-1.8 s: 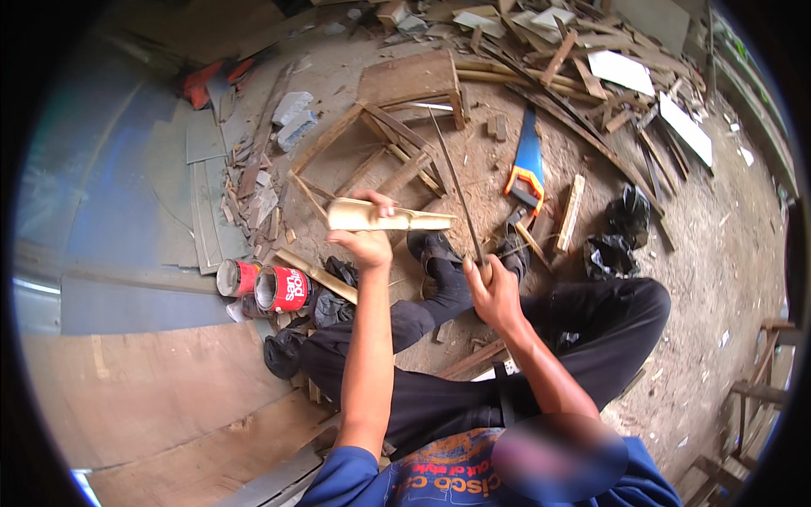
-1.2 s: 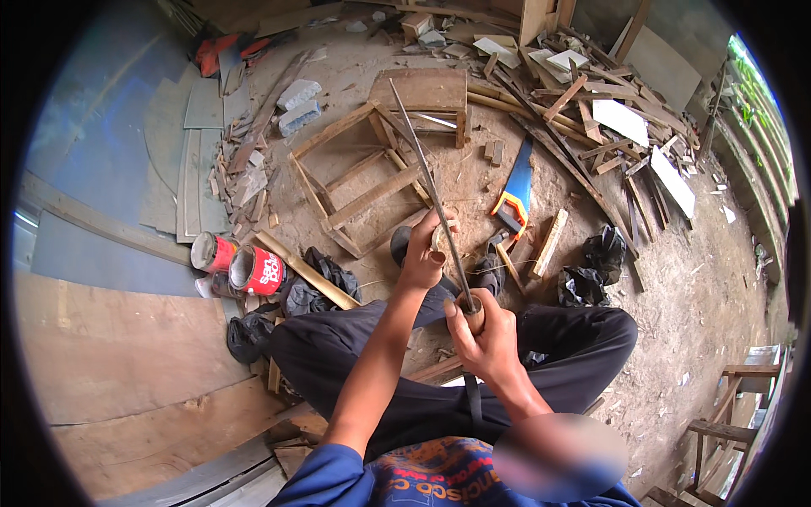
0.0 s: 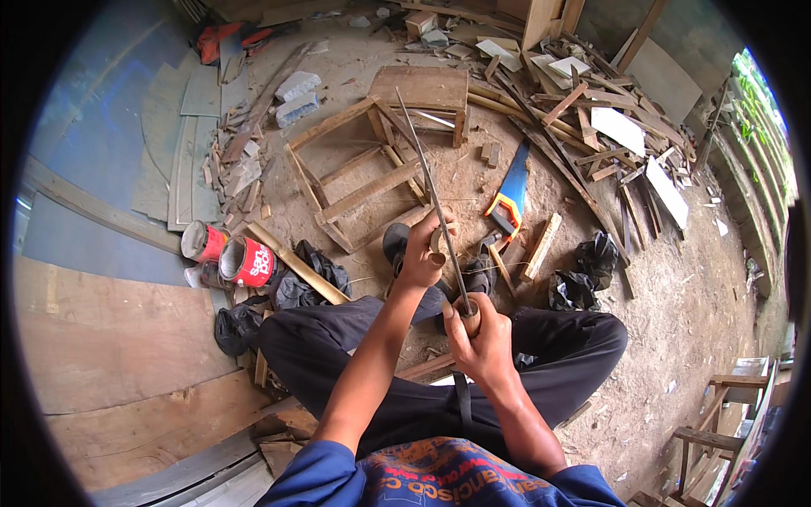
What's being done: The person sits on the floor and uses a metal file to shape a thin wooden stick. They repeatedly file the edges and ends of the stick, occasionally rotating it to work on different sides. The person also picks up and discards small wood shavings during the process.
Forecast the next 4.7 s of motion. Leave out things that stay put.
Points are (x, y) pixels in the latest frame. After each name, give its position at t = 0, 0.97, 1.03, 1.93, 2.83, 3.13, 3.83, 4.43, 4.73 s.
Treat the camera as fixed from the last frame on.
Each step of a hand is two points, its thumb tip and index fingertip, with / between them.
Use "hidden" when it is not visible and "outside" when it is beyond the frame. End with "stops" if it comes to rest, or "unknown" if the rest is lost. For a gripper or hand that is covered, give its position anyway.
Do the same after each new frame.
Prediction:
long machete with wooden handle: (438, 213) (458, 206) (463, 205) (471, 212) (465, 215) (473, 202) (452, 206) (493, 186) (467, 192)
wide bamboo strip: (440, 245) (460, 240) (463, 238) (471, 238) hidden hidden (438, 197) (476, 173) (454, 175)
left hand: (434, 260)/(451, 234) (417, 231)/(464, 239) (422, 227)/(467, 237) (443, 214)/(473, 232) (553, 76)/(554, 6) (627, 108)/(641, 12) (489, 90)/(500, 53) (465, 70)/(436, 91) (448, 95)/(429, 113)
right hand: (443, 310)/(458, 306) (458, 315)/(469, 310) (462, 312)/(472, 307) (471, 313)/(481, 308) (464, 291)/(474, 295) (474, 277)/(485, 287) (464, 272)/(477, 281) (502, 264)/(524, 273) (480, 248)/(496, 254)

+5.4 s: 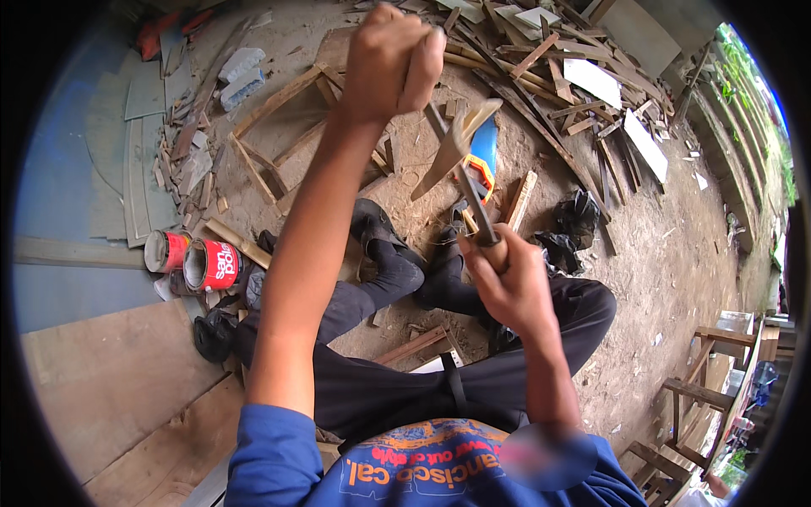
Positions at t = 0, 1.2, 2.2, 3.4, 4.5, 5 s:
long machete with wooden handle: (460, 171) (462, 143) (448, 143) (434, 138) (435, 142) (430, 171)
wide bamboo strip: (454, 150) (470, 141) (455, 136) (436, 122) (446, 128) (431, 129)
left hand: (437, 54)/(417, 78) (330, 158)/(323, 149) (315, 206)/(307, 196) (331, 197)/(321, 184) (329, 208)/(320, 197) (415, 195)/(379, 149)
right hand: (461, 245)/(477, 252) (455, 206)/(463, 215) (439, 202)/(446, 210) (431, 196)/(440, 208) (432, 206)/(439, 214) (430, 220)/(434, 227)

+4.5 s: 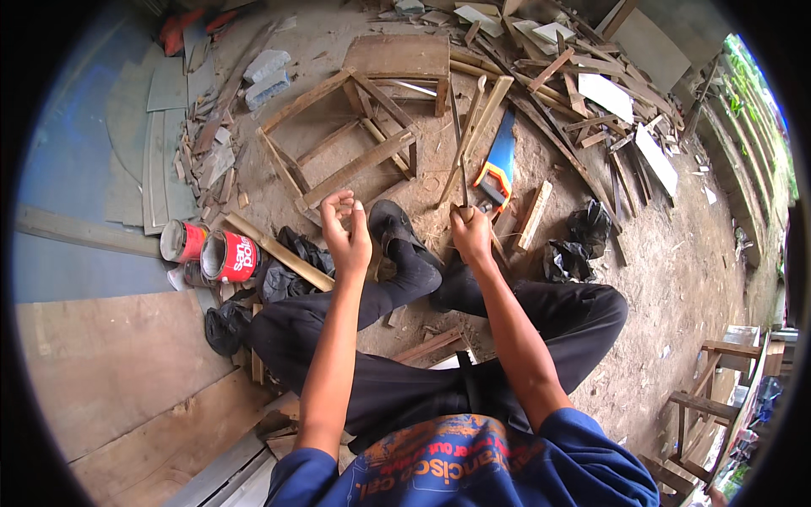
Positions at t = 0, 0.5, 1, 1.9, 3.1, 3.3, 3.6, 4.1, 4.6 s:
long machete with wooden handle: (459, 150) (453, 178) (444, 186) (438, 200) (479, 149) (454, 185) (474, 149) (449, 197) (446, 209)
wide bamboo strip: (469, 137) (455, 137) (446, 153) (445, 153) (548, 149) (470, 142) (559, 167) (454, 110) (415, 139)
left hand: (358, 204)/(350, 193) (443, 193)/(410, 150) (450, 136)/(455, 131) (442, 140)/(430, 121) (363, 177)/(347, 161) (375, 179)/(362, 164) (373, 183)/(360, 169) (432, 166)/(392, 128) (406, 104)/(425, 119)
right hand: (454, 210)/(460, 218) (451, 224)/(454, 231) (441, 232)/(447, 240) (433, 230)/(440, 231) (458, 215)/(461, 225) (453, 234)/(459, 243) (457, 219)/(459, 224) (451, 228)/(456, 233) (445, 244)/(452, 253)

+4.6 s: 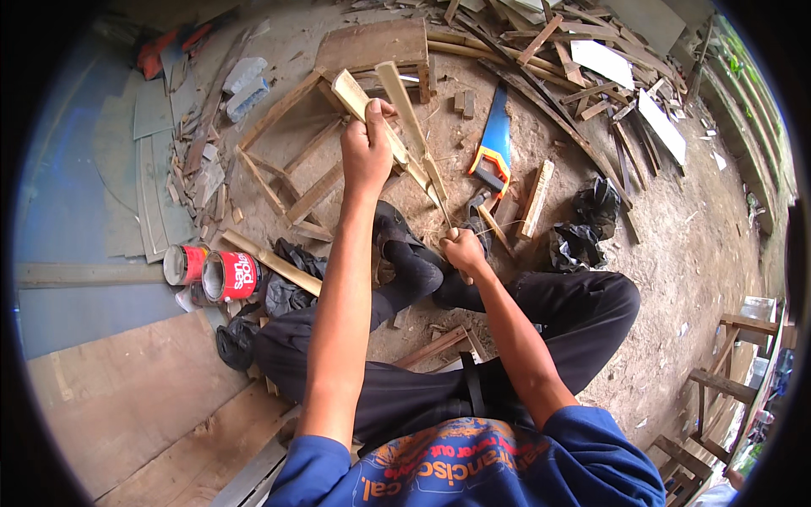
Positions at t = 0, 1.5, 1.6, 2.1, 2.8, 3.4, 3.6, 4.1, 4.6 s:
long machete with wooden handle: (441, 203) (436, 219) (444, 223) (435, 210) (438, 243) (431, 249) (427, 244) (447, 236) (449, 240)
wide bamboo strip: (389, 139) (394, 152) (397, 145) (402, 157) (368, 173) (300, 196) (220, 155) (251, 238) (231, 314)
narrow bamboo strip: (412, 131) (411, 130) (424, 131) (415, 137) (391, 143) (423, 104) (441, 186) stops
left hand: (372, 102)/(397, 115) (397, 124)/(408, 136) (402, 125)/(412, 132) (405, 128)/(402, 122) (352, 140)/(366, 152) (224, 154)/(263, 150) (103, 109)/(149, 100) (157, 241)/(179, 213) (168, 358)/(176, 356)
right hand: (443, 240)/(452, 249) (439, 259)/(442, 260) (441, 261)/(445, 263) (436, 253)/(441, 254) (439, 270)/(441, 271) (435, 280)/(435, 277) (440, 280)/(446, 280) (460, 278)/(471, 287) (455, 278)/(470, 289)

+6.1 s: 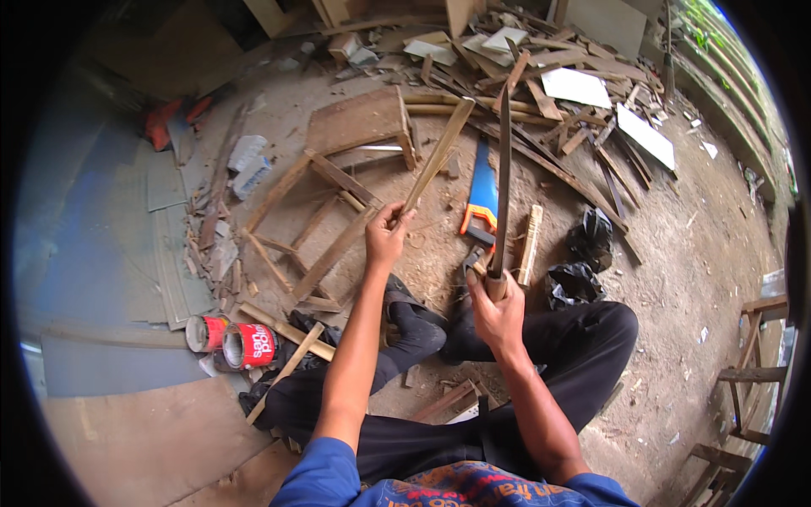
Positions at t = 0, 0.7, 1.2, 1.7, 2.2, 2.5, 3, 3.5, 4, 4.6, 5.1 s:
long machete with wooden handle: (503, 190) (414, 76) (371, 104) (391, 222) (410, 311) (409, 309) (402, 277) (379, 275) (404, 282) (401, 279) (379, 264)
narrow bamboo strip: (433, 162) (375, 235) (357, 260) (351, 252) (354, 244) (350, 244) (361, 245) (343, 245) (354, 244) stops
left hand: (411, 213)/(409, 207) (398, 282)/(397, 270) (326, 228)/(321, 204) (327, 223)/(326, 225) (334, 220)/(331, 216) (333, 221)/(330, 218) (354, 232)/(350, 225) (329, 232)/(326, 227) (345, 232)/(341, 225) (341, 235)/(338, 231) (339, 233)/(336, 228)
right hand: (472, 275)/(480, 286) (368, 217)/(390, 213) (369, 253)/(388, 242) (407, 317)/(427, 318) (427, 369)/(448, 372) (425, 363)/(446, 368) (420, 340)/(441, 347) (402, 334)/(419, 340) (410, 330)/(423, 339) (412, 329)/(423, 333) (405, 335)/(417, 332)

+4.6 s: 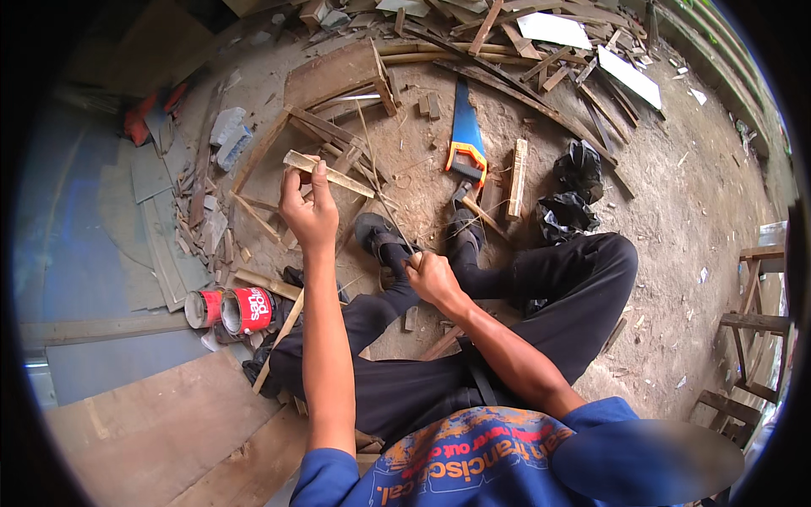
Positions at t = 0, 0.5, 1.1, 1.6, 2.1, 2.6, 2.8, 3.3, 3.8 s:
long machete with wooden handle: (389, 215) (366, 201) (359, 209) (364, 210) (383, 216) (400, 234) (388, 214) (366, 225) (388, 222)
narrow bamboo strip: (340, 179) (336, 174) (328, 179) (331, 184) (338, 192) (335, 192) (332, 193) (331, 211) (343, 205)
left hand: (322, 165)/(319, 163) (319, 164)/(317, 161) (306, 167)/(304, 164) (308, 170)/(307, 167) (298, 185)/(296, 180) (295, 183)/(292, 180) (293, 184)/(286, 177) (284, 213)/(282, 207) (302, 200)/(298, 190)
right hand: (406, 264)/(417, 269) (398, 270)/(411, 267) (402, 269)/(413, 266) (406, 271)/(414, 267) (411, 271)/(418, 264) (422, 273)/(424, 269) (416, 272)/(422, 267) (393, 281)/(399, 277) (411, 281)/(420, 282)

